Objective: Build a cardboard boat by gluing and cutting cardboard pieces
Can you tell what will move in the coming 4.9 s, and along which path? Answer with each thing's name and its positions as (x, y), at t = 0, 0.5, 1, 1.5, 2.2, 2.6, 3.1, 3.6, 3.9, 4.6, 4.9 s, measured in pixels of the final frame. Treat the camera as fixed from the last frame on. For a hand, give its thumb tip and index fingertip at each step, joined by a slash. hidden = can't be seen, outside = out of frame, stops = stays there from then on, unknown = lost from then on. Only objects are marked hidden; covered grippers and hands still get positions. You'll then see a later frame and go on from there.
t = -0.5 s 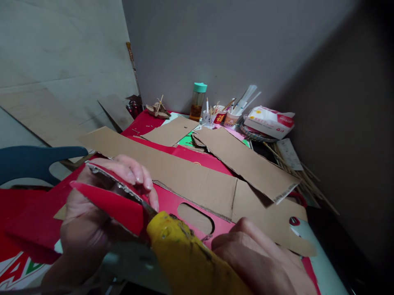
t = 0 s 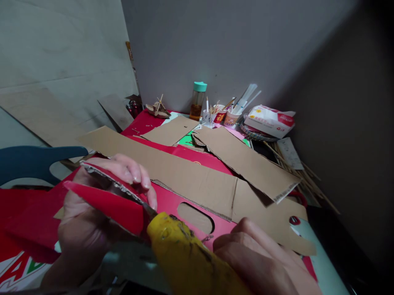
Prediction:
cardboard boat hull: (114, 206) (134, 209) (145, 256) (196, 250) (210, 226) (213, 230) (216, 231) (212, 232) (212, 236) stops
left hand: (128, 183)/(133, 183) (128, 171)/(123, 168) (157, 185)/(159, 186) (209, 183)/(203, 188) (212, 181)/(216, 185) (209, 186)/(211, 191) (213, 188)/(214, 193) (216, 181)/(209, 184) (212, 180)/(214, 180) (209, 182)/(219, 185) (211, 181)/(220, 183)

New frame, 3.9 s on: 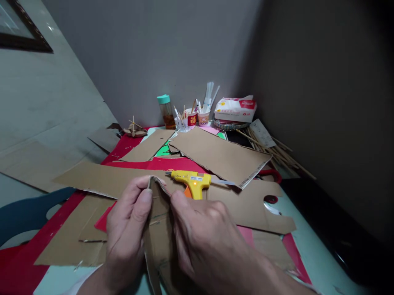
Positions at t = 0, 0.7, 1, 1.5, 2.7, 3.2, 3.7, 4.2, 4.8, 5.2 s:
cardboard boat hull: (161, 240) (162, 242) (164, 242) (165, 244) (163, 250) (156, 259) (153, 260) (155, 257) (144, 263) (148, 268)
left hand: (150, 186)/(160, 184) (152, 188)/(165, 189) (155, 186)/(167, 186) (168, 180)/(170, 185) (165, 181)/(163, 186) (151, 178)/(155, 190) (151, 181)/(155, 191) (145, 192)/(154, 170) (126, 211)/(126, 197) (124, 200)/(132, 200)
right hand: (177, 219)/(168, 219) (183, 222)/(168, 214) (181, 220)/(169, 216) (180, 213)/(170, 207) (179, 211)/(166, 201) (164, 205)/(166, 212) (163, 211)/(166, 217) (162, 209)/(165, 218) (159, 233)/(170, 258) (157, 236)/(179, 263)

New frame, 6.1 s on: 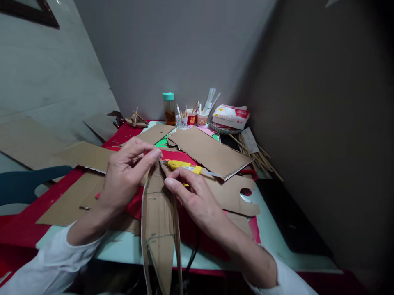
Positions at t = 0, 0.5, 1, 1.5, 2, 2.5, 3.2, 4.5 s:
cardboard boat hull: (160, 223) (160, 203) (142, 205) (135, 215) (139, 214) (144, 213) (143, 185) (139, 190)
right hand: (164, 179)/(168, 191) (175, 165)/(176, 176) (174, 175)/(163, 177) (178, 171)/(178, 182) (178, 167)/(171, 152) (181, 166)/(178, 166) (169, 180)/(167, 173) (161, 188)/(153, 187)

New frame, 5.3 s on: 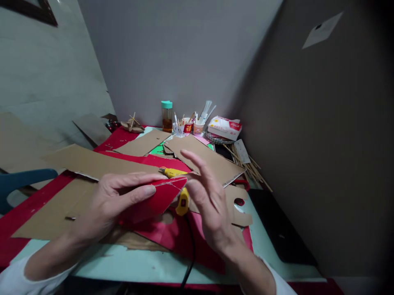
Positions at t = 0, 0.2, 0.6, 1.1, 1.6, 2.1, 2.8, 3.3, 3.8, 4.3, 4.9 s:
cardboard boat hull: (153, 201) (148, 207) (144, 216) (152, 236) (140, 206) (121, 190) (116, 185) (132, 199) (116, 230) (129, 208) (117, 205)
left hand: (159, 185)/(165, 178) (157, 187)/(163, 178) (161, 190)/(169, 184) (160, 186)/(181, 216) (130, 167)/(160, 176) (90, 157)/(124, 153) (73, 161)/(110, 145) (17, 158)/(84, 145) (149, 187)/(156, 172) (136, 182)/(135, 172) (131, 189)/(131, 188)
right hand: (185, 178)/(181, 152) (194, 168)/(187, 164) (185, 175)/(184, 169) (176, 177)/(175, 185) (174, 178)/(171, 168) (154, 207)/(154, 221) (149, 209)/(146, 204) (173, 185)/(164, 182) (145, 171)/(150, 158) (149, 201)/(142, 188) (143, 237)/(127, 212)

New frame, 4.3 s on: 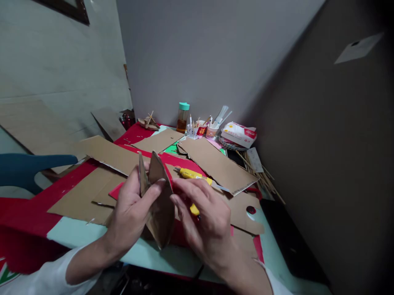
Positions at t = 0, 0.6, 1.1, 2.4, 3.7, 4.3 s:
cardboard boat hull: (159, 201) (149, 197) (152, 192) (149, 200) (141, 214) (126, 279)
left hand: (165, 178)/(163, 168) (160, 183)/(160, 183) (155, 171)/(155, 169) (158, 167)/(154, 163) (153, 207)/(144, 205) (151, 259)/(136, 257)
right hand: (177, 197)/(172, 184) (170, 228)/(158, 203) (195, 186)/(189, 183) (189, 193)/(195, 194) (166, 225)/(153, 220) (157, 289)/(143, 260)

